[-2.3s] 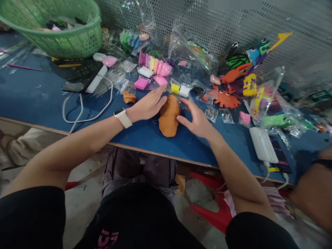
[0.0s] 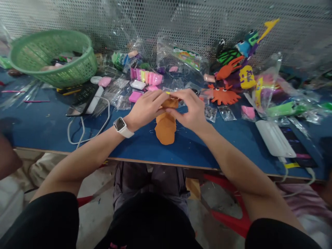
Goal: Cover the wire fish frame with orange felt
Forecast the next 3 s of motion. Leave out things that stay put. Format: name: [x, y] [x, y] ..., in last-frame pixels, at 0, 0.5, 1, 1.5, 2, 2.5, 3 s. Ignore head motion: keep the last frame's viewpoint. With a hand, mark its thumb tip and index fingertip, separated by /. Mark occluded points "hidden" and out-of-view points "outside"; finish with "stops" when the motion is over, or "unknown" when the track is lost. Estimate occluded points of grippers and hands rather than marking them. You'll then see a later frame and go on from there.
small lump of orange clay: [170, 103] [169, 104] [169, 100] [151, 102] [168, 110] [144, 100] hidden
left hand: [170, 105]/[169, 100] [167, 108]/[164, 101] [162, 103]/[162, 100] [149, 99]/[144, 105] [161, 111]/[168, 99] [146, 92]/[141, 100] [149, 104]/[145, 106]
right hand: [164, 110]/[165, 94] [168, 107]/[165, 102] [175, 94]/[175, 93] [217, 71]/[200, 88] [160, 115]/[162, 108] [229, 71]/[218, 71] [207, 75]/[189, 82]

